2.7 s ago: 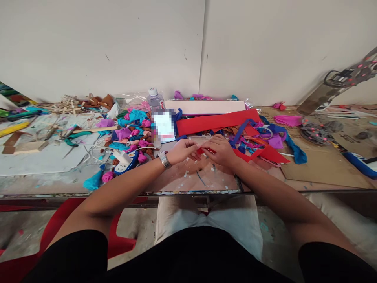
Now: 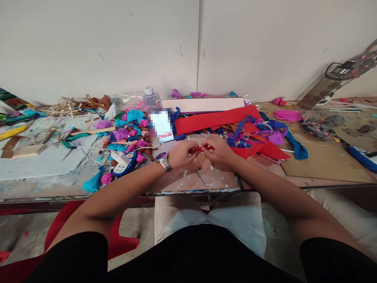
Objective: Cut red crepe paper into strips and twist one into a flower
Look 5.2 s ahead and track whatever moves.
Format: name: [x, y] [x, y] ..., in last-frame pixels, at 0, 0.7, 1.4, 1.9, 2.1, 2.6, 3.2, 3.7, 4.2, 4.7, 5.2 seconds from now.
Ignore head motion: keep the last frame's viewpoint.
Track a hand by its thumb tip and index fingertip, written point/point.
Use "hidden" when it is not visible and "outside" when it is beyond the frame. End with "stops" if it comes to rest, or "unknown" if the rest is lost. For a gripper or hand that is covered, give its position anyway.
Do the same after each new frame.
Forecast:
left hand: [199, 151]/[196, 154] [200, 149]/[197, 154] [202, 146]/[199, 152] [198, 147]/[199, 147] [198, 147]/[199, 146] [201, 146]/[199, 150] [202, 148]/[199, 150] [203, 146]/[201, 151] [200, 147]/[199, 148] [202, 146]/[200, 152] [200, 147]/[199, 149]

